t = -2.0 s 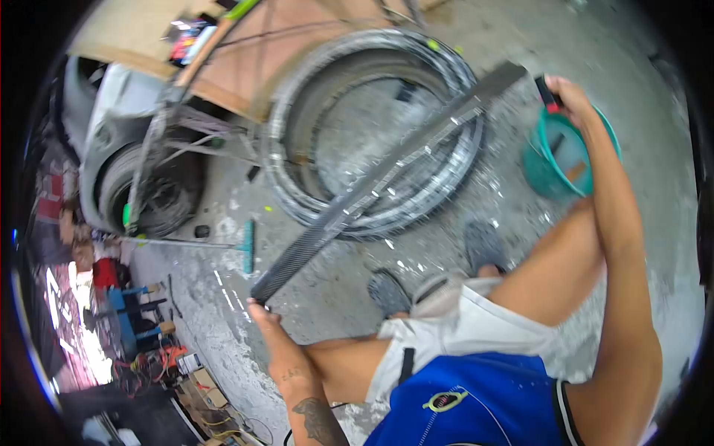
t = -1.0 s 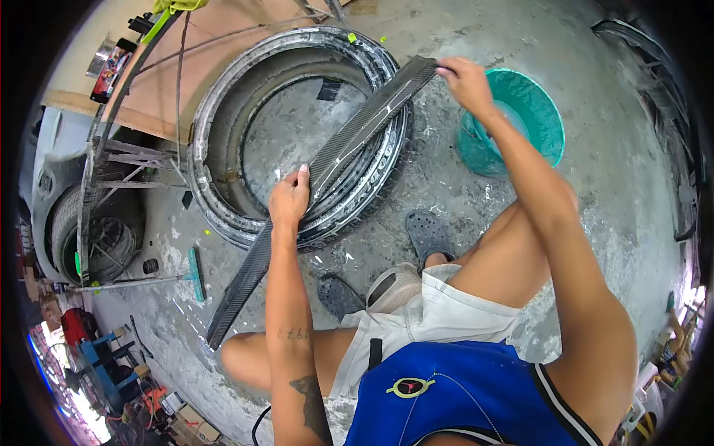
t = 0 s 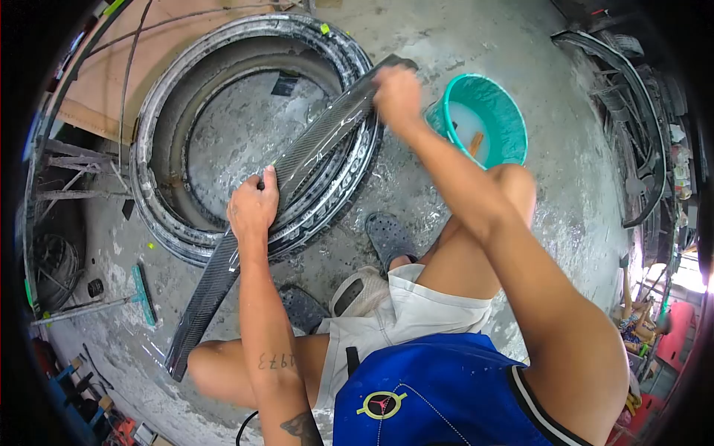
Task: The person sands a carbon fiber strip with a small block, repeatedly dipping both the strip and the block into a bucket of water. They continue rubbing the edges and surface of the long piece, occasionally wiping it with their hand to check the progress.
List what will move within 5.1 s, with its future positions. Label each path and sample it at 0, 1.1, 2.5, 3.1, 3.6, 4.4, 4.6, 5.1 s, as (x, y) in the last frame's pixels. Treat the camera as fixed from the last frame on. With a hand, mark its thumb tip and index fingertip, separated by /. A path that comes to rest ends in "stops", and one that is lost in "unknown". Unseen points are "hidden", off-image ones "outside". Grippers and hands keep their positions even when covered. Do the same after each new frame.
long carbon fiber strip: (274, 187) (272, 190) (265, 206) (257, 215) (260, 214) (260, 205) (259, 210) (277, 185)
small black and red sanding block: (380, 80) (388, 72) (391, 74) (406, 62) (380, 84) (382, 81) (385, 80) (370, 90)
right hand: (382, 86)/(378, 81) (390, 78)/(387, 71) (389, 69)/(392, 65) (400, 64)/(403, 62) (390, 74)/(388, 71) (393, 77)/(385, 75) (393, 77)/(385, 71) (380, 98)/(375, 91)

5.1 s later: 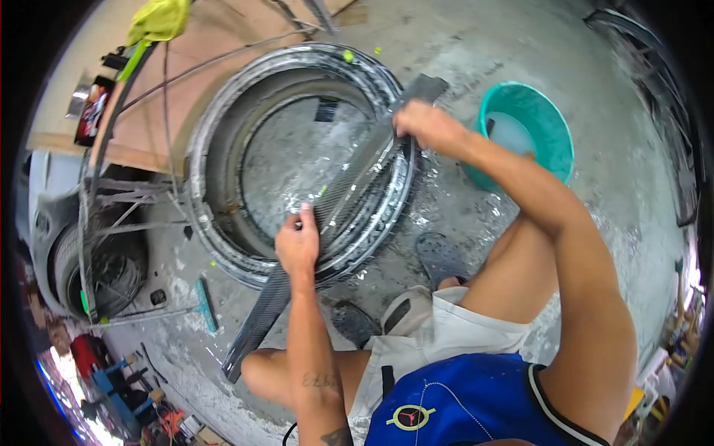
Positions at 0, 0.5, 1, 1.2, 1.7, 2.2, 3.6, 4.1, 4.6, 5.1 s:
long carbon fiber strip: (321, 220) (321, 219) (320, 221) (313, 247) (303, 257) (317, 226) stops
small black and red sanding block: (399, 119) (435, 87) (425, 106) (396, 141) (402, 136) (409, 131) (431, 93) (392, 143) (391, 143) (416, 102)
right hand: (411, 126)/(404, 121) (428, 101)/(422, 97) (422, 112)/(420, 111) (407, 143)/(395, 136) (428, 103)/(419, 91) (418, 123)/(412, 120) (433, 96)/(431, 90) (405, 137)/(397, 132) (401, 141)/(394, 137) (413, 115)/(407, 109)

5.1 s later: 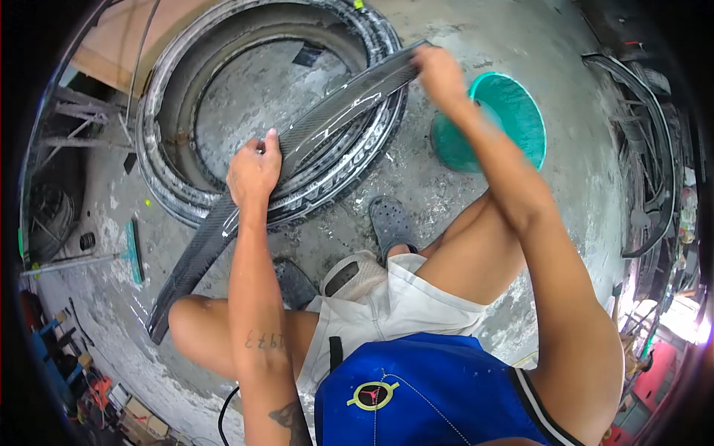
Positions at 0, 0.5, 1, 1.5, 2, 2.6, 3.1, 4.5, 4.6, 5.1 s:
long carbon fiber strip: (276, 158) (277, 164) (274, 158) (278, 165) (283, 138) (258, 141) (263, 144) (270, 142) (266, 143) (264, 146)
small black and red sanding block: (418, 59) (412, 61) (408, 54) (432, 55) (494, 136) (471, 38) (421, 32) (353, 75) (411, 37) (426, 31)
left hand: (273, 130)/(263, 146) (271, 130)/(262, 147) (276, 128)/(261, 139) (296, 171)/(276, 136) (273, 157)/(269, 133) (271, 141)/(253, 137) (263, 146)/(257, 141) stops
right hand: (410, 70)/(407, 63) (405, 67)/(401, 59) (405, 58)/(402, 55) (432, 48)/(435, 48) (482, 120)/(488, 124) (463, 37)/(467, 28) (412, 38)/(403, 27) (385, 65)/(375, 57) (408, 49)/(400, 41) (419, 40)/(408, 29)

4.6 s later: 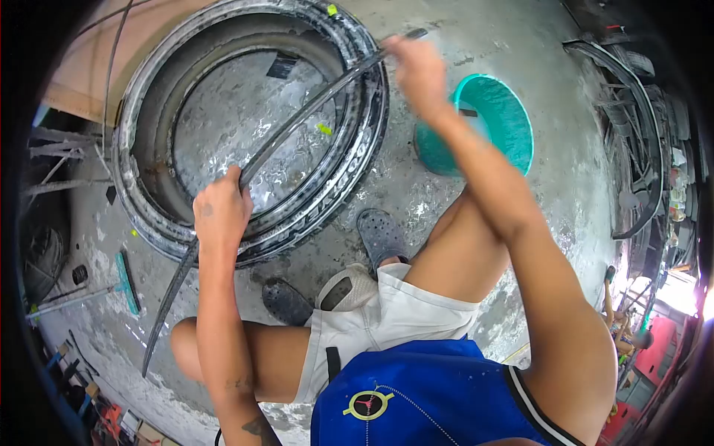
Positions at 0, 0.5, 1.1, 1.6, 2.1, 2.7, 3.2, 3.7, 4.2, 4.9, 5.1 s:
long carbon fiber strip: (245, 175) (244, 178) (253, 179) (253, 182) (257, 186) (259, 189) (255, 197) (253, 199) (256, 193) (244, 179) (244, 177)
small black and red sanding block: (390, 48) (407, 39) (333, 95) (395, 56) (412, 57) (361, 107) (408, 70) (391, 74) (351, 115) (400, 45) (374, 66)
left hand: (242, 186)/(236, 179) (241, 185)/(234, 177) (244, 190)/(239, 182) (245, 196)/(242, 189) (247, 199)/(248, 189) (253, 191)/(251, 186) (255, 191)/(251, 186) (254, 191)/(250, 185) (255, 191)/(252, 184) (235, 188)/(235, 176) (237, 189)/(236, 176)
right hand: (388, 61)/(379, 52) (399, 49)/(387, 37) (367, 81)/(352, 73) (398, 63)/(387, 50) (404, 63)/(397, 58) (379, 96)/(370, 91) (405, 76)/(396, 69) (390, 86)/(382, 71) (370, 110)/(359, 101) (399, 52)/(392, 46) (385, 63)/(377, 55)

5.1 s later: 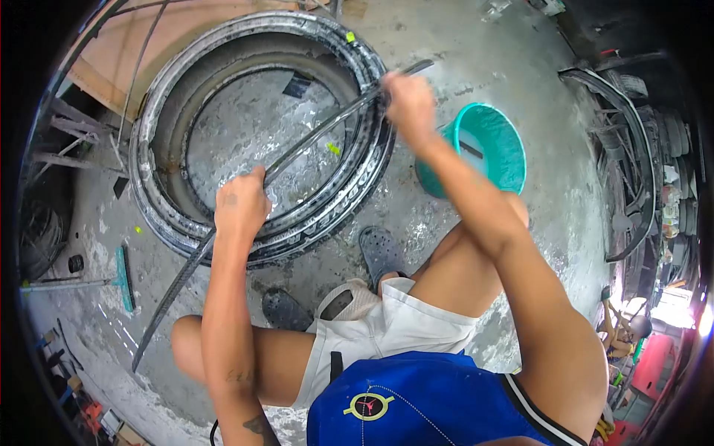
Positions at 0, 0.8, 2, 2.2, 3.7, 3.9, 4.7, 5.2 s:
long carbon fiber strip: (263, 180) (269, 166) (272, 194) (267, 197) (269, 187) (265, 185) (261, 199) (263, 201)
small black and red sanding block: (387, 90) (489, 144) (374, 120) (415, 86) (415, 69) (348, 110) (362, 108) (348, 127)
left hand: (256, 190)/(256, 179) (269, 170)/(269, 158) (299, 219)/(259, 171) (296, 209)/(258, 169) (274, 192)/(268, 176) (271, 190)/(267, 176) (259, 207)/(258, 190) (264, 209)/(259, 195)
right hand: (397, 89)/(391, 81) (482, 137)/(487, 139) (381, 114)/(378, 108) (410, 86)/(408, 82) (411, 72)/(407, 63) (361, 106)/(350, 95) (372, 104)/(368, 95) (363, 118)/(355, 111)

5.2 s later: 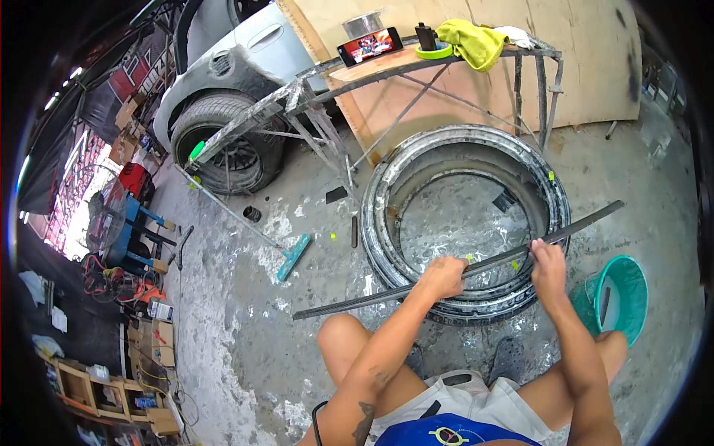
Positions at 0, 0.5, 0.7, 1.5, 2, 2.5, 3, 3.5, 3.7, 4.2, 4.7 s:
small black and red sanding block: (535, 248) (553, 242) (575, 229) (580, 234) (539, 252) (561, 243) (584, 236) (572, 238) (560, 246) (577, 232) (581, 233)
right hand: (546, 244)/(543, 238) (556, 247)/(552, 238) (576, 231)/(575, 220) (573, 238)/(572, 232) (549, 252)/(546, 247) (560, 247)/(557, 240) (580, 240)/(580, 233) (571, 245)/(570, 235) (564, 252)/(560, 243) (575, 237)/(573, 232) (579, 235)/(578, 230)

